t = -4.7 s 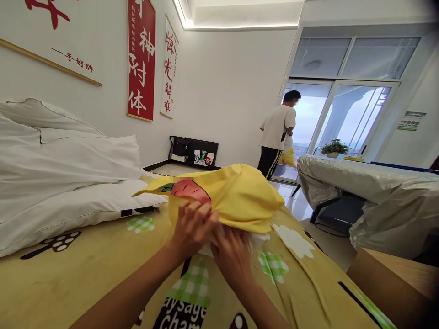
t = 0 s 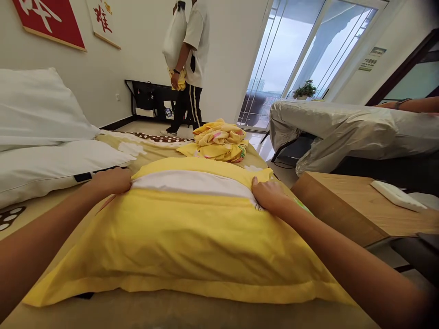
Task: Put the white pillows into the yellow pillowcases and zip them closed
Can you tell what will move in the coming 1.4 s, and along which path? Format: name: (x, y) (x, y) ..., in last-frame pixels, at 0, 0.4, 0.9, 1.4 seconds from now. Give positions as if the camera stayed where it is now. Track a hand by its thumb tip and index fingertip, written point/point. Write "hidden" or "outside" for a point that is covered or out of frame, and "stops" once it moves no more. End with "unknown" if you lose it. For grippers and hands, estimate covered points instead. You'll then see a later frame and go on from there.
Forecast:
white pillow in yellow pillowcase: (192, 224) (197, 225) (204, 222) (209, 224)
left hand: (128, 181)/(124, 183) (166, 178)/(169, 181) (187, 188)/(178, 197) (188, 191)/(179, 199)
right hand: (260, 188)/(256, 177) (248, 177)/(240, 175) (238, 195)/(238, 200) (243, 199)/(238, 200)

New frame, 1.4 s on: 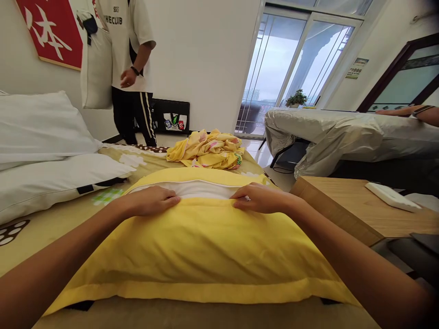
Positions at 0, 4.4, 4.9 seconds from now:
white pillow in yellow pillowcase: (202, 230) (182, 229) (166, 211)
right hand: (234, 206)/(231, 207) (235, 212)/(237, 212) (255, 158)/(253, 154)

